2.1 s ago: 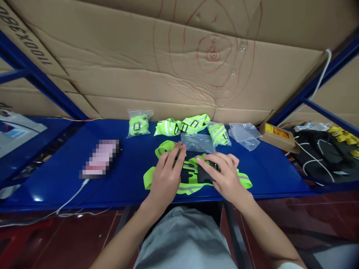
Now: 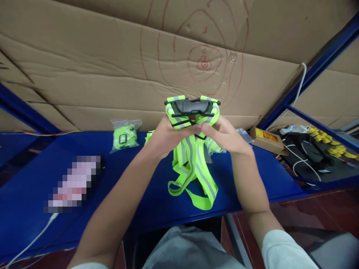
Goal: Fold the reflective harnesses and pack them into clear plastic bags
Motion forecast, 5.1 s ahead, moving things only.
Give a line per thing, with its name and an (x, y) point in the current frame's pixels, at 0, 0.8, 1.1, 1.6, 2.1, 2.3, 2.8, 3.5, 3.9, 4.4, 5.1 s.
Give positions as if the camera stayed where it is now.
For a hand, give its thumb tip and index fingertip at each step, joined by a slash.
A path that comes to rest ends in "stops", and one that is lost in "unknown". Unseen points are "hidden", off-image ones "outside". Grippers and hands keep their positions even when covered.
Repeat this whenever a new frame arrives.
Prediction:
neon green reflective harness: (192, 142) (196, 147) (197, 143) (189, 140) (185, 122) (153, 104) (143, 104) (120, 92) (127, 97) (114, 90) (111, 89)
left hand: (206, 128)/(202, 114) (199, 117)/(209, 121) (205, 129)/(205, 121) (188, 118)/(205, 120) (190, 114)/(189, 101) (158, 92)/(146, 77) (142, 85)/(134, 76) (119, 75)/(110, 70) (118, 77)/(114, 74) (106, 73)/(97, 61) (96, 72)/(90, 60)
right hand: (204, 123)/(191, 114) (211, 130)/(199, 125) (207, 132)/(202, 112) (209, 136)/(198, 114) (203, 116)/(205, 110) (173, 139)/(185, 137) (178, 123)/(179, 124) (186, 133)/(182, 134) (186, 138)/(184, 128) (179, 140)/(180, 135) (191, 135)/(190, 118)

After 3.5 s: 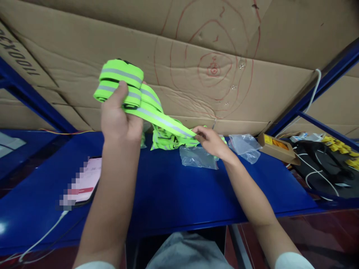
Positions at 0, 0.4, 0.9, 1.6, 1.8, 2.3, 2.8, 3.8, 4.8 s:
neon green reflective harness: (135, 97) (141, 102) (129, 95) (127, 94) (158, 105) (201, 130) (207, 127) (203, 137) (202, 128)
left hand: (135, 82)/(128, 77) (135, 84)/(131, 81) (124, 80)/(117, 70) (115, 79)/(111, 69) (149, 87)/(155, 81) (207, 137)/(205, 115) (210, 137)/(214, 123) (213, 138)/(210, 129) (204, 136)/(204, 115)
right hand: (193, 138)/(190, 138) (193, 143)/(192, 133) (186, 144)/(187, 139) (200, 140)/(198, 123) (197, 141)/(194, 133) (209, 128)/(201, 116) (221, 116)/(212, 115) (206, 132)/(206, 119) (228, 123)/(217, 99)

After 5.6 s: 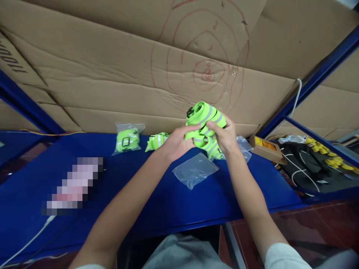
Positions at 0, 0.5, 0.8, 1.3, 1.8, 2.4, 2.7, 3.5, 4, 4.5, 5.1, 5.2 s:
neon green reflective harness: (204, 123) (187, 125) (202, 126) (225, 138) (223, 145) (203, 151) (207, 149) (203, 158) (203, 159) (201, 159) stops
clear plastic zip bag: (195, 171) (195, 171) (195, 171) (203, 166) (187, 170) (172, 164) (175, 158) (171, 162) (171, 163) (170, 163) (169, 165) (168, 165)
left hand: (202, 125)/(209, 121) (192, 119)/(192, 113) (209, 135)/(204, 108) (201, 179)/(196, 153) (202, 184)/(199, 156) (190, 174)/(186, 152) (191, 171)/(186, 147) (191, 173)/(184, 145) (190, 174)/(184, 145) (190, 174)/(185, 147) stops
right hand: (206, 122)/(207, 111) (194, 135)/(190, 116) (209, 125)/(199, 112) (223, 137)/(226, 134) (222, 145)/(225, 141) (202, 151)/(204, 146) (205, 150)/(207, 146) (204, 159)/(205, 150) (202, 161)/(204, 150) (199, 161)/(202, 153) stops

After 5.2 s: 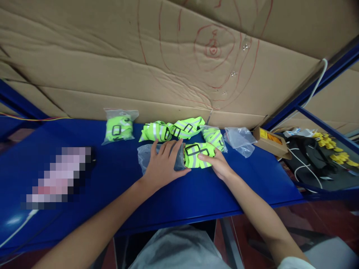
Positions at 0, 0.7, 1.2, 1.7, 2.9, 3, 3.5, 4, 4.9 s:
neon green reflective harness: (199, 155) (195, 158) (197, 158) (196, 158) (193, 154) (194, 154) (192, 155) (170, 167) (170, 182)
clear plastic zip bag: (162, 158) (162, 159) (165, 159) (165, 160) (168, 159) (168, 160) (178, 161) (167, 168) (170, 178)
left hand: (189, 167)/(183, 140) (188, 170)/(186, 142) (190, 170)/(183, 141) (192, 172)/(187, 145) (191, 164)/(190, 138) (192, 162)/(193, 138) (197, 165)/(192, 136) (195, 170)/(200, 145) (180, 159)/(179, 157)
right hand: (198, 156)/(200, 148) (191, 163)/(197, 150) (193, 166)/(198, 150) (192, 162)/(196, 151) (196, 159)/(197, 149) (195, 159)/(198, 149) (196, 157)/(197, 151) (190, 168)/(190, 163) (196, 155)/(201, 159)

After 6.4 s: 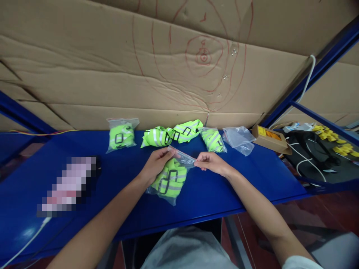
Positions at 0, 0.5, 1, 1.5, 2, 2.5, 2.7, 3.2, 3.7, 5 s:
neon green reflective harness: (171, 179) (173, 184) (174, 185) (175, 185) (176, 187) (172, 193) (172, 193) (172, 191) (174, 188) (178, 185)
clear plastic zip bag: (171, 176) (173, 180) (174, 181) (175, 181) (176, 184) (172, 189) (172, 189) (173, 187) (175, 186) (178, 184)
left hand: (177, 151)/(179, 155) (176, 149)/(179, 152) (177, 150)/(179, 151) (175, 149)/(176, 155) (181, 155)/(182, 158) (181, 155)/(182, 159) (181, 155)/(182, 160) (178, 153)/(181, 158) (183, 159)/(182, 160) (183, 158)/(183, 159)
right hand: (193, 165)/(198, 165) (195, 160)/(191, 158) (192, 162)/(195, 163) (192, 163)/(194, 163) (187, 165)/(187, 164) (187, 165)/(188, 167) (187, 165)/(188, 168) (189, 165)/(188, 165) (188, 165)/(188, 164) (191, 164)/(193, 165)

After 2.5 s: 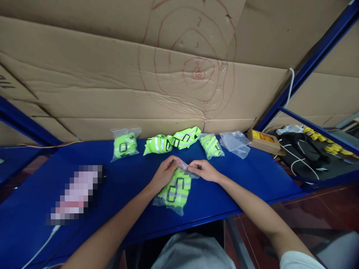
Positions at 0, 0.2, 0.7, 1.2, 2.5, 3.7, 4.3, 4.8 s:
neon green reflective harness: (176, 190) (177, 190) (176, 188) (178, 186) (181, 183) (176, 178) (166, 157) (154, 163)
clear plastic zip bag: (176, 187) (177, 187) (177, 185) (178, 184) (181, 182) (175, 175) (165, 155) (153, 161)
left hand: (181, 160)/(182, 164) (182, 160)/(183, 164) (179, 158)/(182, 163) (183, 163)/(183, 165) (184, 163)/(183, 163) (164, 150)/(165, 153) (178, 174)/(178, 167) (163, 178)/(162, 171)
right hand: (187, 169)/(188, 171) (188, 169)/(189, 172) (190, 169)/(189, 169) (189, 169)/(189, 168) (191, 167)/(193, 168) (191, 170)/(193, 171) (192, 168)/(191, 168) (189, 178)/(188, 178)

